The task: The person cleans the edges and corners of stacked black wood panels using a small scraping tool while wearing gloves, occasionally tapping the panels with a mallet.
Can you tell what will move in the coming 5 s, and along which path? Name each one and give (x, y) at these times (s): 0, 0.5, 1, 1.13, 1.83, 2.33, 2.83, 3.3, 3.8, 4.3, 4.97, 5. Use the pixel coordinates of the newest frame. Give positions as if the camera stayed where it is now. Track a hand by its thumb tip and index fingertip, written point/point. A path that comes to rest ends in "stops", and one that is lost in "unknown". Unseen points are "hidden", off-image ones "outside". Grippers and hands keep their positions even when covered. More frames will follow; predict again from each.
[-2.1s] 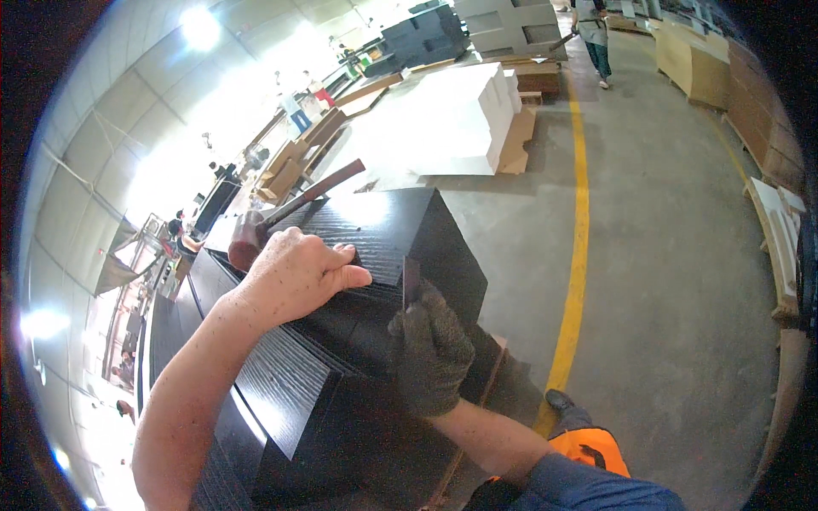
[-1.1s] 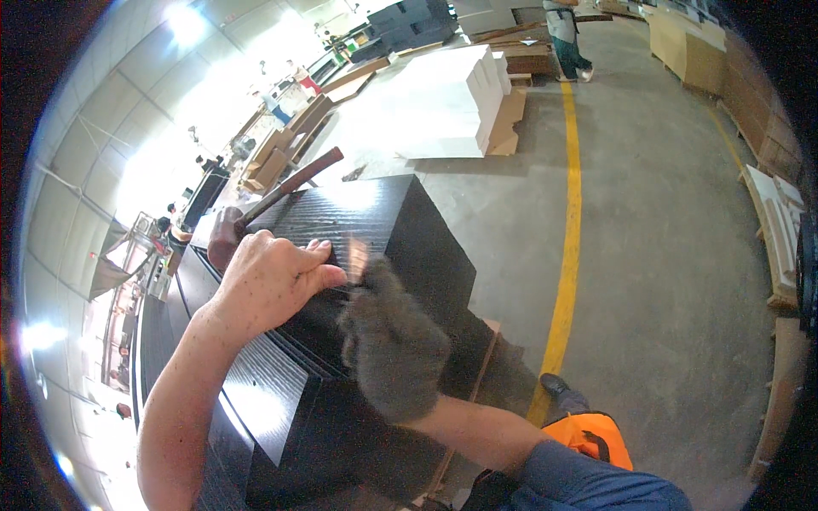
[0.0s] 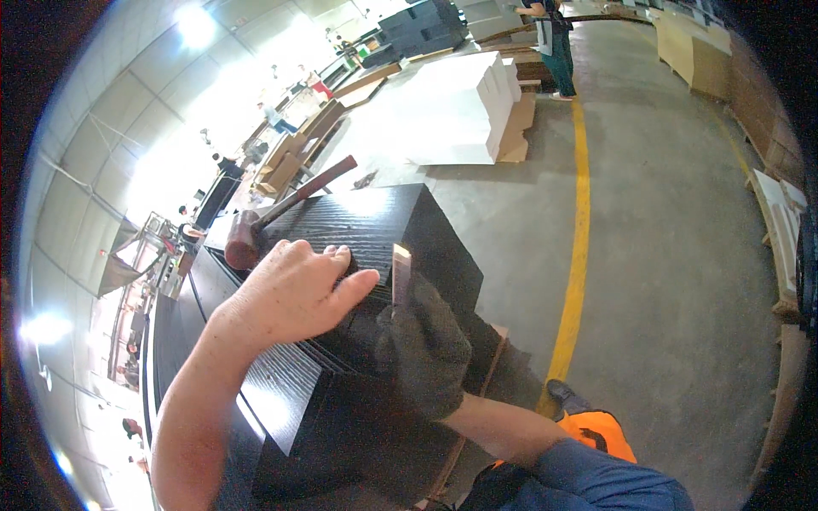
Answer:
flat metal scraper blade: (401, 276) (370, 276) (456, 327) (443, 338) (397, 299) (450, 348) (441, 346) (451, 334) (448, 350) (409, 307) (334, 219) (336, 221)
left hand: (371, 279)/(335, 277) (365, 305)/(337, 274) (386, 280)/(336, 276) (375, 271)/(337, 278) (342, 262)/(326, 258) (345, 254)/(330, 251) (336, 255)/(319, 253) (337, 257)/(321, 254) (331, 258)/(320, 253) (314, 262)/(306, 255) (324, 282)/(303, 261) (325, 283)/(304, 262)
right hand: (401, 314)/(412, 275) (391, 311)/(399, 266) (487, 328)/(469, 320) (485, 338)/(461, 335) (445, 306)/(424, 287) (489, 357)/(478, 352) (483, 353)/(466, 350) (483, 339)/(469, 336) (483, 333)/(477, 329) (424, 285)/(412, 277) (358, 237)/(361, 223) (358, 241)/(361, 228)

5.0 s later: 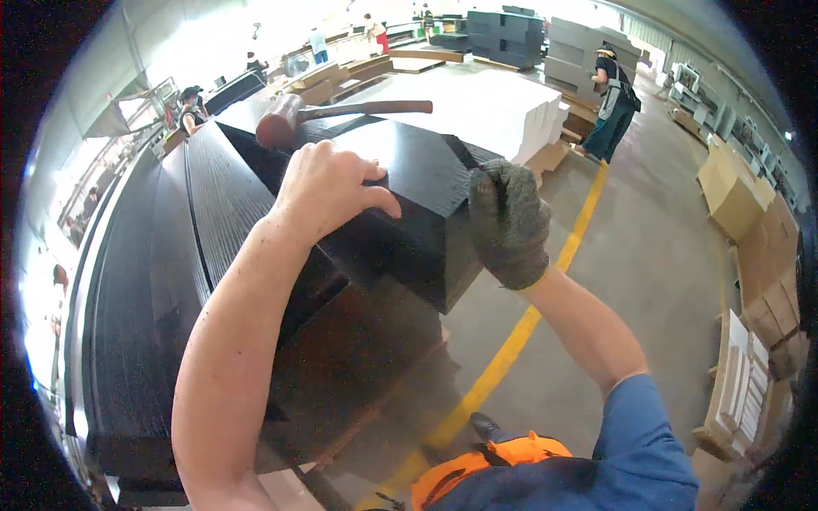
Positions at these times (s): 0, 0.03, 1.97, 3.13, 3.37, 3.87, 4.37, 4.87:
flat metal scraper blade: (463, 153) (463, 157) (461, 344) (481, 359) hidden hidden hidden hidden
left hand: (391, 209)/(372, 177) (391, 211)/(372, 178) (390, 217)/(388, 183) (396, 230)/(397, 195) (397, 227)/(403, 192) (397, 228)/(402, 192) (328, 257)/(340, 221) (375, 216)/(385, 186)
right hand: (476, 185)/(490, 174) (473, 187)/(486, 178) (487, 333)/(497, 327) (503, 342)/(488, 341) (492, 323)/(485, 318) (494, 347)/(478, 345) (464, 375)/(458, 362) (486, 341)/(474, 332)

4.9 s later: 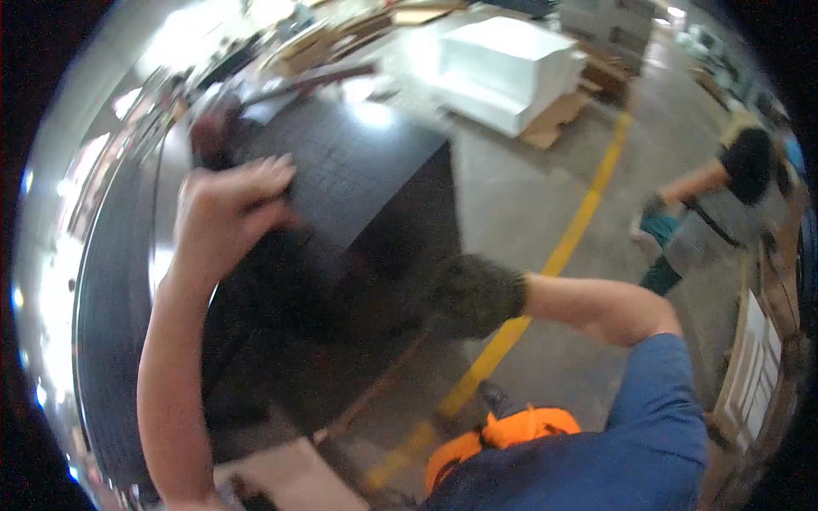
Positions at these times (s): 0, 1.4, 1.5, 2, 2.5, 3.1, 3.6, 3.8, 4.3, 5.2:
flat metal scraper blade: hidden (397, 330) (397, 330) (380, 332) (354, 333) (281, 176) (280, 175) (286, 164) (282, 170) (252, 191)
left hand: (278, 211)/(283, 176) (262, 225)/(268, 191) (265, 224)/(272, 189) (263, 229)/(265, 195) (275, 235)/(270, 199) (296, 278)/(285, 238) (362, 269)/(312, 262) (374, 265)/(328, 254) (392, 290)/(335, 286) (357, 300)/(326, 288)
right hand: (433, 333)/(421, 321) (423, 329)/(418, 322) (423, 327)/(417, 320) (411, 283)/(380, 265) (371, 297)/(347, 256) (321, 178)/(301, 178) (314, 175)/(325, 178) (310, 160)/(336, 168) (312, 171)/(324, 174) (302, 191)/(294, 188)

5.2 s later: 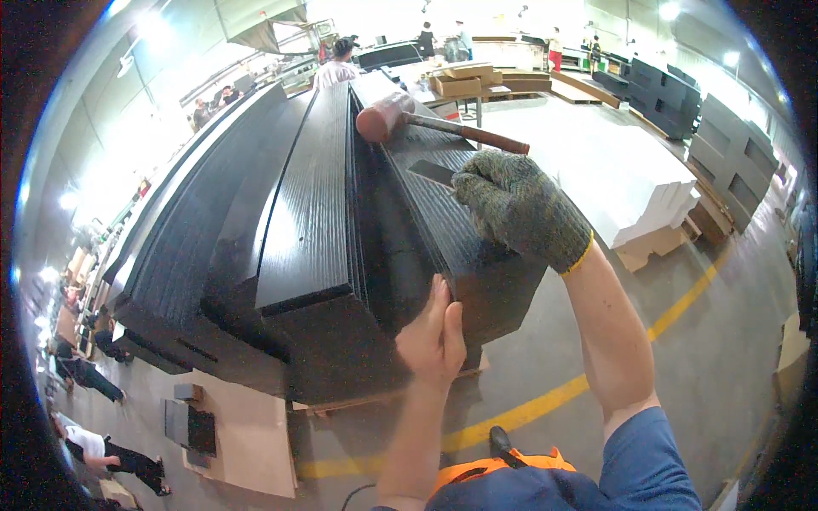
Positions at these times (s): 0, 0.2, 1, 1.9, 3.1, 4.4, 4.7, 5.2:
flat metal scraper blade: (433, 174) (434, 174) (432, 171) (440, 175) (590, 118) (475, 340) (491, 339) (475, 220)
left hand: (454, 303)/(436, 279) (455, 306)/(438, 283) (462, 350)/(448, 331) (461, 351)/(445, 329) (469, 178)/(469, 159) (501, 197)/(489, 187) (509, 194)/(498, 185) (496, 194)/(486, 185)
right hand: (470, 198)/(465, 192) (468, 201)/(465, 195) (472, 196)/(460, 186) (471, 195)/(474, 197) (598, 150)/(576, 157) (507, 346)/(489, 330) (502, 307)/(493, 283) (506, 293)/(488, 265)

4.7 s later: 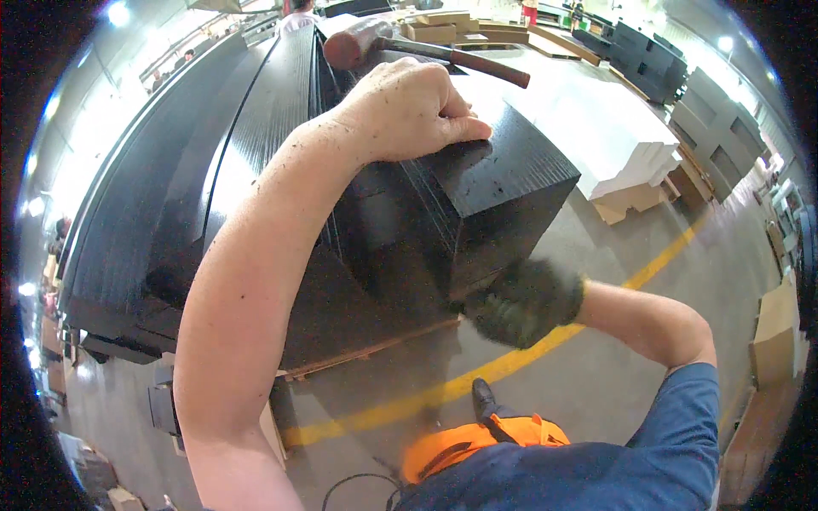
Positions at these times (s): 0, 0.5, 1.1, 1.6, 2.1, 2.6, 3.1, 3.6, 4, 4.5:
flat metal scraper blade: (456, 307) (430, 163) (439, 327) (435, 320) (431, 314) (435, 326) (436, 313) hidden hidden hidden
left hand: (475, 130)/(460, 120) (458, 130)/(445, 121) (459, 129)/(447, 116) (447, 130)/(439, 120) (452, 132)/(440, 119) (454, 132)/(441, 125) (454, 137)/(442, 123) (449, 136)/(437, 123) (443, 136)/(434, 122) (441, 139)/(433, 128)
right hand: (468, 268)/(457, 240) (473, 256)/(448, 221) (474, 335)/(458, 324) (456, 264)/(437, 242) (464, 324)/(455, 321) (465, 321)/(457, 305) (463, 322)/(455, 314) (459, 315)/(447, 303) (458, 275)/(441, 263) (460, 256)/(441, 229)

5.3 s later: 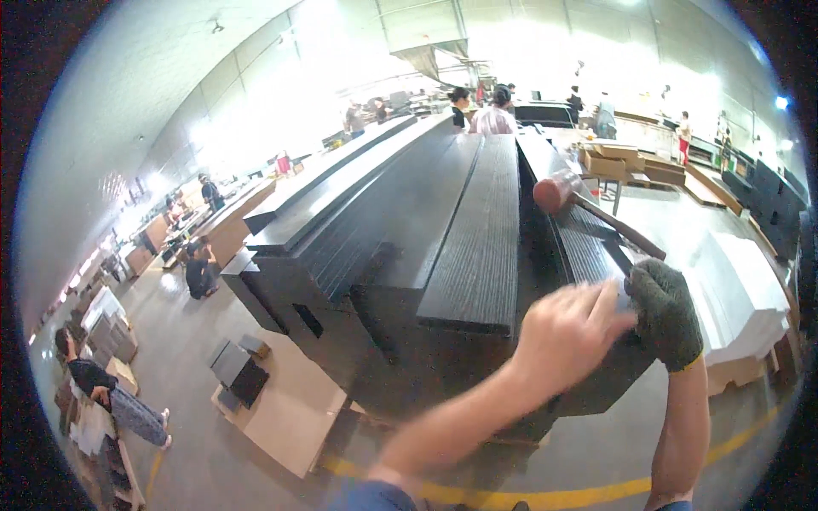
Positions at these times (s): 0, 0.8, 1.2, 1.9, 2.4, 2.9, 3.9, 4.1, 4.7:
left hand: (623, 322)/(606, 295) (590, 368)/(579, 345) (584, 371)/(576, 350) (582, 368)/(576, 352) (583, 368)/(575, 352) (558, 408)/(552, 394) (555, 417)/(554, 403) stops
right hand: (636, 297)/(640, 287) (643, 286)/(642, 290) (646, 289)/(645, 282) (643, 299)/(644, 282) (640, 291)/(637, 286) (639, 293)/(636, 284) (646, 276)/(635, 285) stops

